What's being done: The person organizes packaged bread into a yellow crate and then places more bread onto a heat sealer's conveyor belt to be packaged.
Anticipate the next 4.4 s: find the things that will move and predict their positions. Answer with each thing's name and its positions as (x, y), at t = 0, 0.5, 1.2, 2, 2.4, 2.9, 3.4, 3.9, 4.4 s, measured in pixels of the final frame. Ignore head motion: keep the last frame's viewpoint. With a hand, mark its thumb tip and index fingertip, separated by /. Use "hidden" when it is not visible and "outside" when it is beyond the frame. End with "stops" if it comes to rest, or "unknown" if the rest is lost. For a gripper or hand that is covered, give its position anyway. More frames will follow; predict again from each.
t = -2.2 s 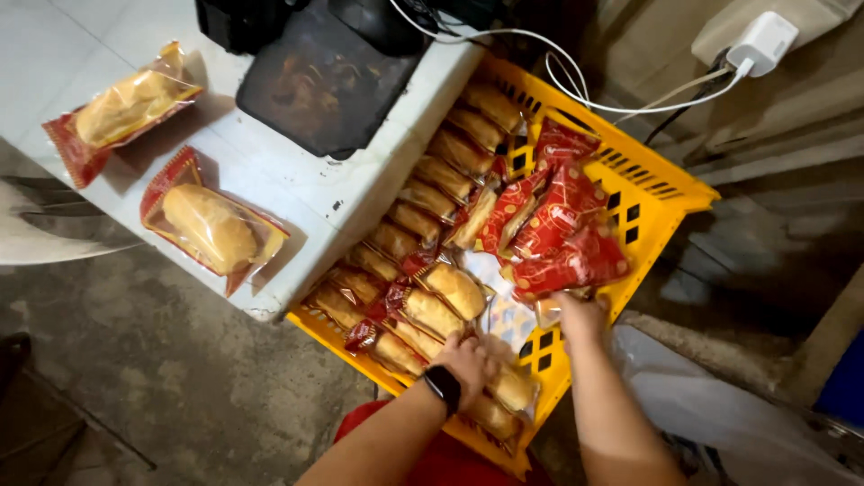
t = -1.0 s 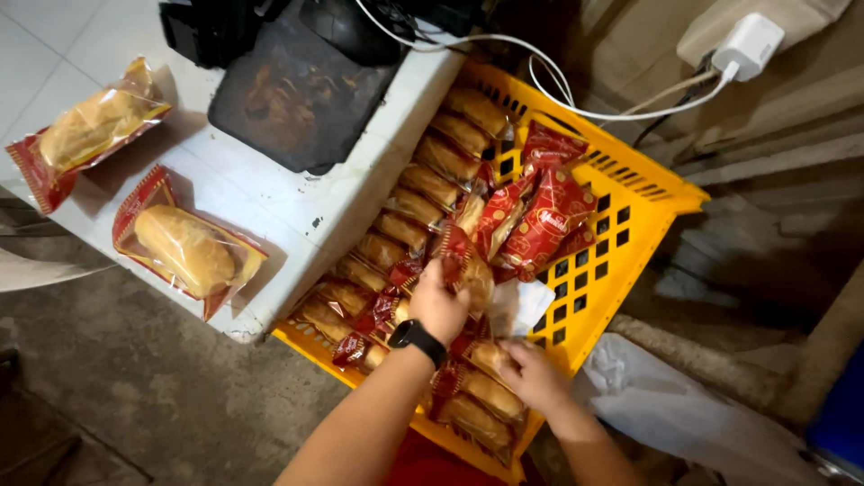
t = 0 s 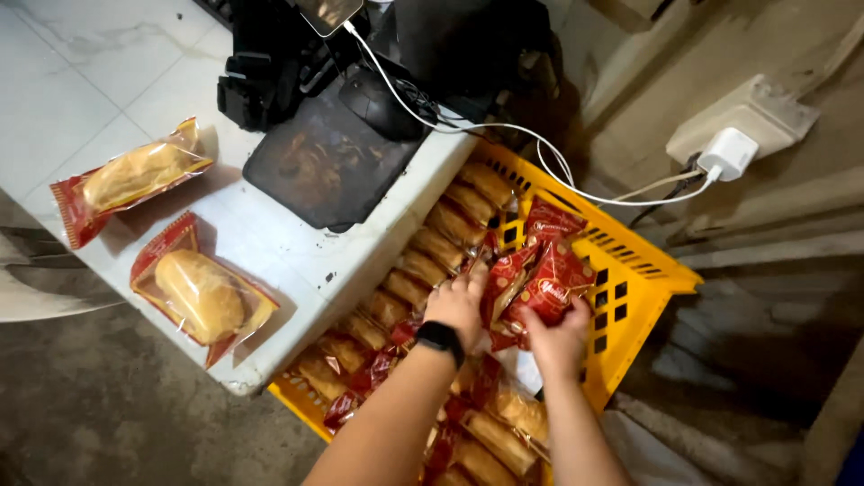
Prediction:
packaged bread roll: (478, 270) (500, 307) (469, 331) (469, 331) (469, 331) (469, 331) hidden hidden hidden
packaged bread roll: (506, 281) (540, 267) (496, 297) (486, 262) (483, 254) (496, 255) (491, 273) (500, 279) (500, 279)
packaged bread roll: (551, 224) (551, 224) (551, 224) (551, 224) (551, 224) (551, 224) (551, 224) (553, 216) (515, 233)
packaged bread roll: (551, 286) (577, 281) (577, 281) (577, 281) (577, 281) (577, 281) (577, 281) hidden hidden
left hand: (480, 310)/(481, 265) (511, 331)/(469, 297) (445, 290)/(451, 269) (461, 332)/(484, 281) (450, 362)/(475, 305) (459, 343)/(484, 304) (470, 350)/(488, 298) (488, 349)/(500, 295) (482, 337)/(498, 286)
right hand: (528, 308)/(568, 295) (541, 290)/(573, 267) (495, 334)/(527, 291) (510, 299)/(508, 280) (511, 251)/(521, 248) (512, 255)/(509, 261) (507, 302)/(506, 272) (539, 240)/(590, 210) (511, 264)/(538, 235)

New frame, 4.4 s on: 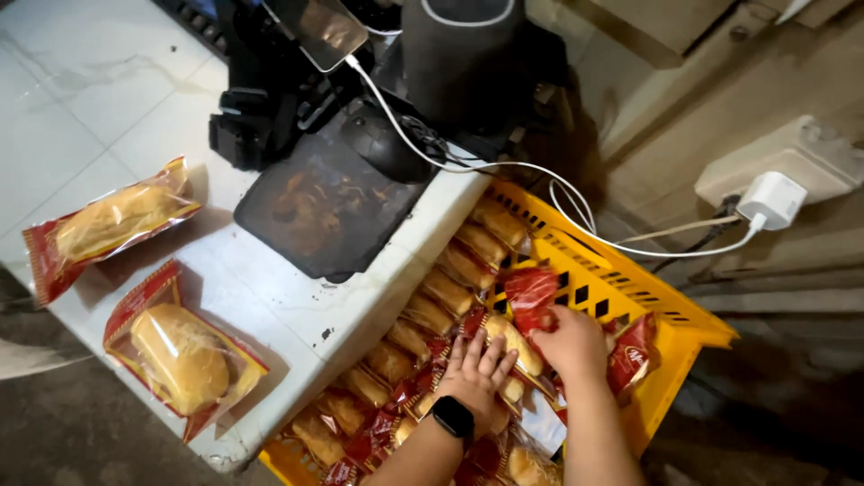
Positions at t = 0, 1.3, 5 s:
packaged bread roll: (532, 298) (542, 323) (542, 323)
packaged bread roll: hidden (545, 277) (601, 292)
packaged bread roll: (630, 355) (630, 355) (648, 397)
left hand: (498, 404)/(515, 348) (516, 350)/(512, 302) outside
right hand: (528, 326)/(556, 295) (558, 328)/(553, 291) (600, 412)/(610, 419)

